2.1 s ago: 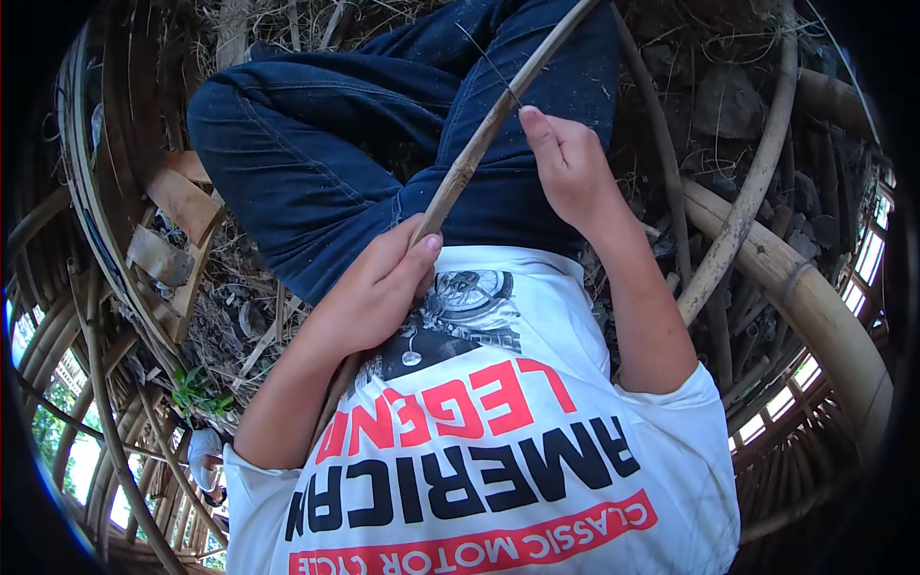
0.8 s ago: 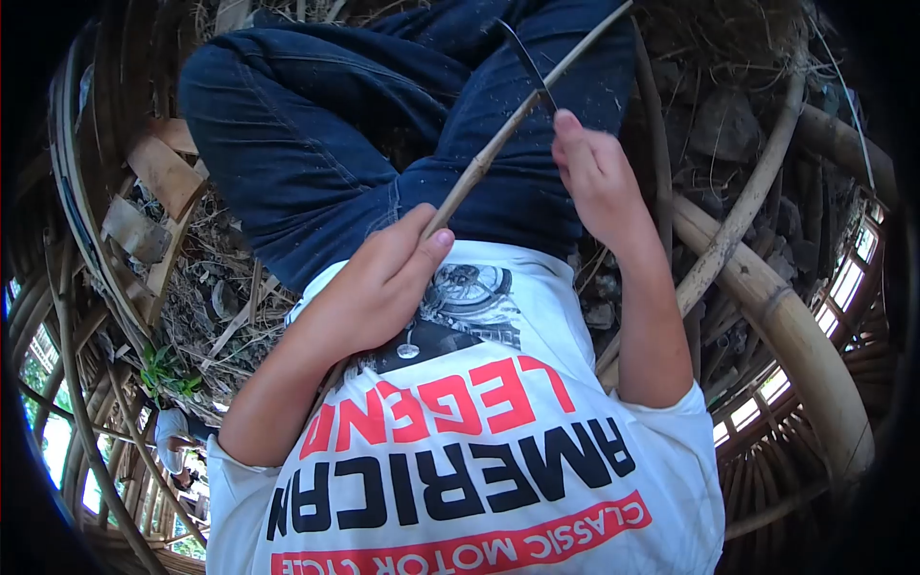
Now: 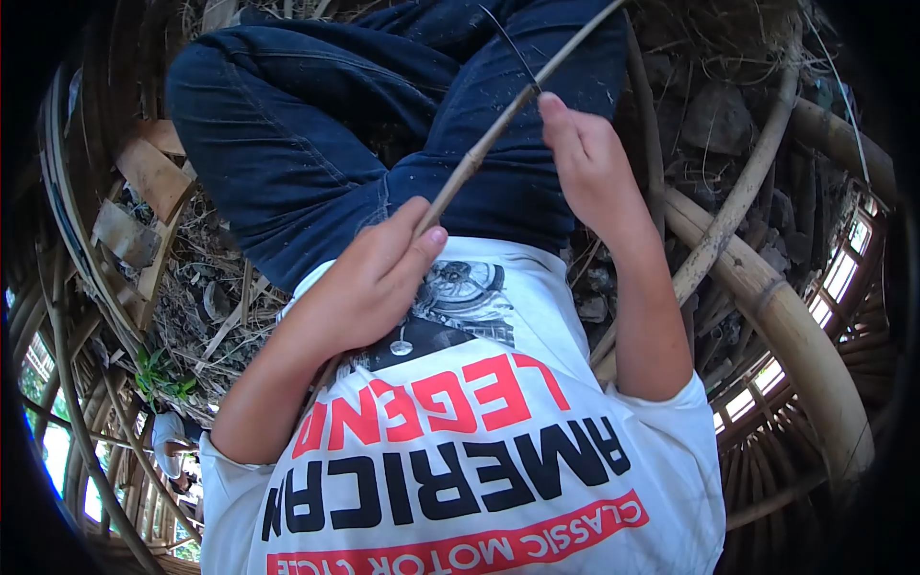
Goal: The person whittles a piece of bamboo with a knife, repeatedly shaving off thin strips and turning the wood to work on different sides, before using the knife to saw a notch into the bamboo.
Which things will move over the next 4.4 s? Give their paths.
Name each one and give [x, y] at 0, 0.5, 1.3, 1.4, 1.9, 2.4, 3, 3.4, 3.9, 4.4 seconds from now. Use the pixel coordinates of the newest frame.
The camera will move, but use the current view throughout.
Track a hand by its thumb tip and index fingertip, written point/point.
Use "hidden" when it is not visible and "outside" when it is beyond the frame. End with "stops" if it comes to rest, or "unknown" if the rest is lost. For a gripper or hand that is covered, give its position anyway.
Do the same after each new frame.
knife with pink handle: [535, 85] [543, 98] [537, 91] [552, 117] [557, 105] [545, 94] [550, 109] [553, 99] [552, 126] [545, 114]
right hand: [548, 94]/[553, 141] [552, 108]/[560, 167] [550, 102]/[558, 159] [557, 113]/[566, 171] [570, 107]/[570, 173] [563, 96]/[564, 154] [561, 119]/[570, 180] [563, 108]/[574, 169] [553, 115]/[566, 178] [549, 113]/[569, 172]

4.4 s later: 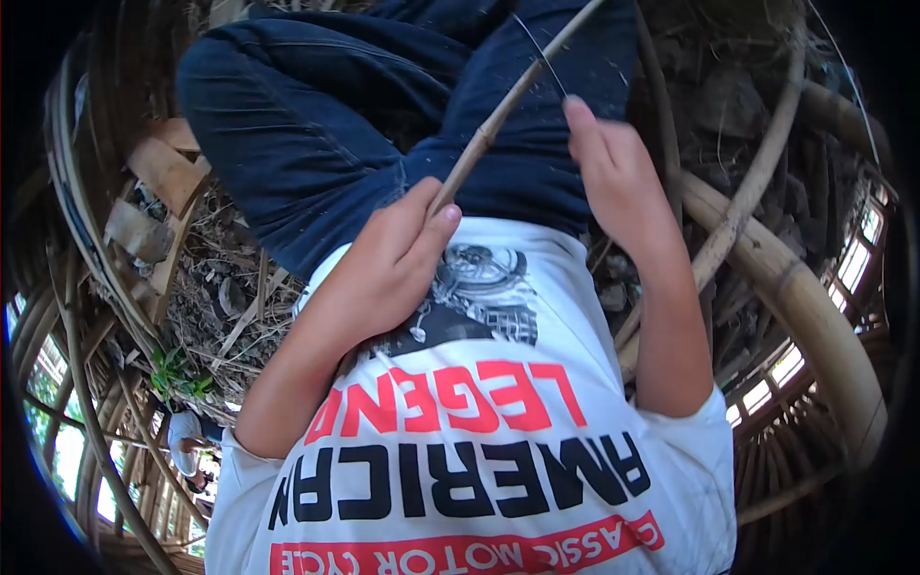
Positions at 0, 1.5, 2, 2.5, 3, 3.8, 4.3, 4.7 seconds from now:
long thin bamboo strip: [484, 137] [496, 134] [495, 127] [494, 126] [490, 130] [460, 124] [463, 87] [519, 120]
knife with pink handle: [562, 89] [565, 87] [562, 74] [590, 29] outside [655, 1] [669, 59] [741, 65]
left hand: [453, 202]/[439, 217] [469, 205]/[454, 211] [471, 199]/[459, 209] [469, 198]/[456, 207] [463, 199]/[454, 206] [444, 200]/[437, 210] [438, 177]/[439, 193] [480, 222]/[470, 232]
right hand: [567, 87]/[588, 147] [572, 93]/[587, 127] [562, 82]/[594, 109] [602, 37]/[619, 70] outside/[640, 29] [665, 3]/[671, 27] [670, 66]/[658, 75] [741, 79]/[708, 70]

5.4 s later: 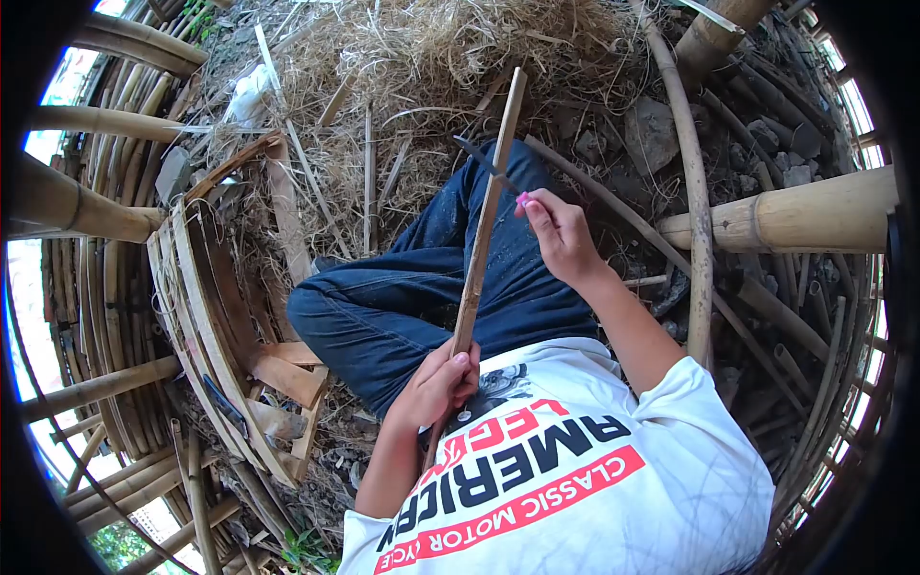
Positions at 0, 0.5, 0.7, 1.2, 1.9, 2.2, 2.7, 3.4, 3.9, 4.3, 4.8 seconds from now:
knife with pink handle: [513, 190] [483, 228] [485, 233] [489, 235] [497, 232] [492, 236] [506, 246] [490, 246] stops
left hand: [468, 351]/[474, 360] [470, 340]/[472, 354] [474, 339]/[473, 349] [472, 341]/[466, 348] [471, 332]/[469, 342] [472, 332]/[471, 338] [473, 333]/[472, 337] [471, 337]/[470, 338] [471, 335]/[472, 333] [470, 337]/[471, 338] [470, 337]/[469, 345]
right hand: [529, 198]/[521, 205] [492, 232]/[509, 246] [495, 232]/[521, 259] [498, 233]/[526, 260] [503, 231]/[531, 261] [500, 233]/[533, 263] [512, 244]/[539, 274] [498, 244]/[524, 267] [496, 241]/[525, 266] [493, 247]/[509, 249] [496, 250]/[516, 245]

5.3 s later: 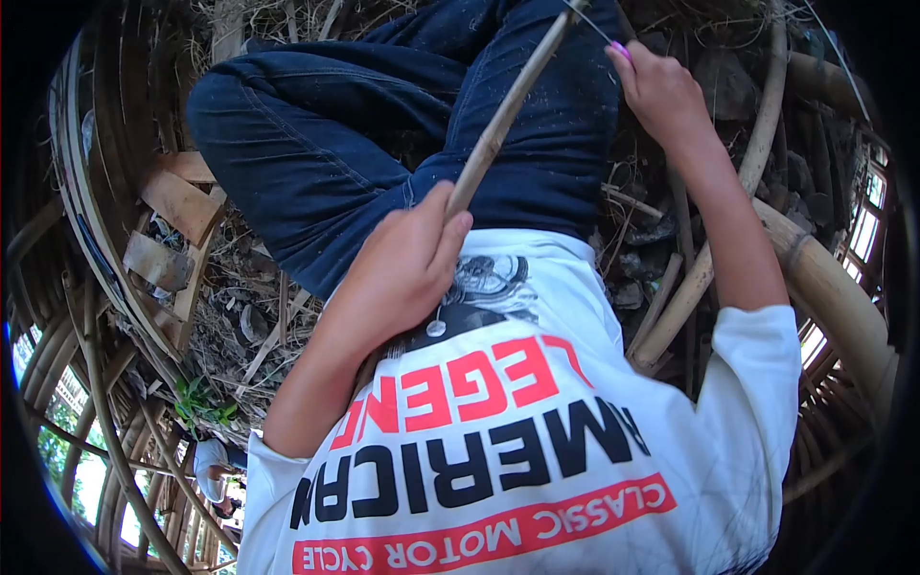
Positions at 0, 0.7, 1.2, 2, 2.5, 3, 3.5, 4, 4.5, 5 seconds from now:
long thin bamboo strip: [487, 147] [471, 151] [474, 128] [482, 134] [492, 141] [500, 149] [500, 157] [495, 145] [489, 163] [477, 135]
knife with pink handle: [605, 37] [647, 9] outside [704, 63] [554, 81] [539, 96] [583, 40] [579, 33] [637, 12] [688, 7]
left hand: [465, 212]/[455, 215] [457, 226]/[448, 231] [460, 195]/[453, 209] [468, 197]/[460, 215] [477, 196]/[468, 219] [482, 205]/[477, 222] [482, 216]/[479, 225] [475, 205]/[476, 218] [471, 211]/[466, 229] [462, 192]/[455, 220]
right hand: [606, 52]/[628, 63] [651, 10]/[662, 26] [681, 3]/[669, 14] [709, 68]/[677, 64] [564, 93]/[565, 107] [542, 106]/[568, 126] [593, 48]/[614, 67] [584, 37]/[612, 50] [639, 12]/[658, 30] [691, 11]/[673, 18]

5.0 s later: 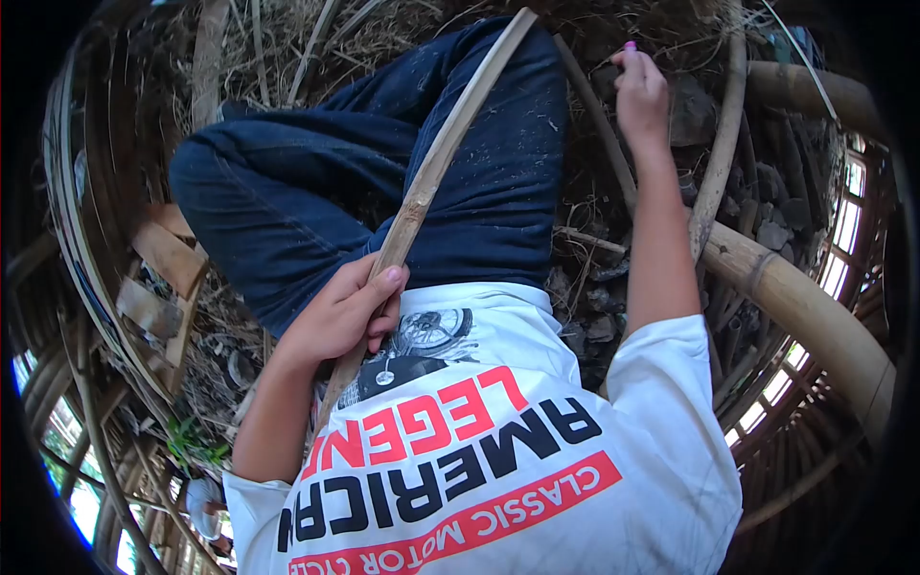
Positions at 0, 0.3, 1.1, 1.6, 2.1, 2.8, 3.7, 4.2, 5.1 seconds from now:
long thin bamboo strip: [414, 208] [408, 204] [376, 190] [382, 192] [415, 210] [396, 220] [401, 253] [409, 264] [401, 241]
knife with pink handle: [630, 40] [592, 68] [771, 123] [681, 97] [579, 45] [504, 133] [469, 192] [559, 126] [469, 172]
left hand: [402, 263]/[399, 286] [386, 254]/[393, 283] [353, 248]/[367, 272] [357, 243]/[371, 268] [373, 291]/[390, 301] [379, 298]/[376, 296] [381, 313]/[366, 310] [394, 320]/[373, 316] [390, 302]/[373, 295]
right hand: [631, 45]/[616, 54] [585, 79]/[577, 79] [772, 124]/[752, 112] [696, 108]/[687, 126] [609, 56]/[575, 75] [526, 145]/[542, 158] [475, 201]/[496, 225] [560, 125]/[577, 153] [476, 175]/[484, 187]

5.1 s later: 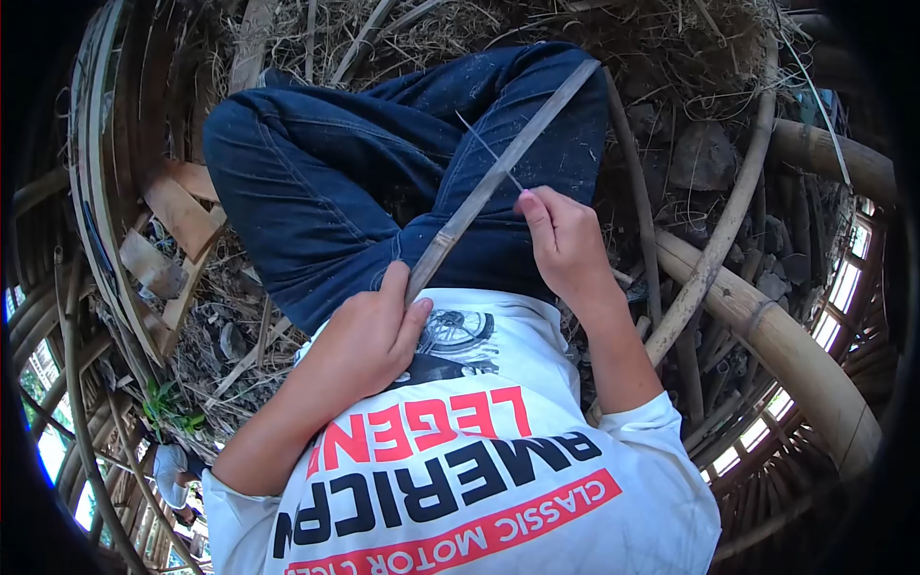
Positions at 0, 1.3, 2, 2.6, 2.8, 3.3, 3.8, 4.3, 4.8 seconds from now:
knife with pink handle: [517, 185] [592, 136] [564, 151] [548, 173] [528, 193] [528, 192] [532, 192] [524, 192] [548, 178]
right hand: [526, 190]/[527, 203] [603, 126]/[588, 162] [574, 148]/[560, 179] [551, 175]/[540, 195] [536, 188]/[525, 216] [539, 191]/[529, 212] [541, 190]/[533, 215] [534, 183]/[525, 222] [539, 187]/[536, 203]

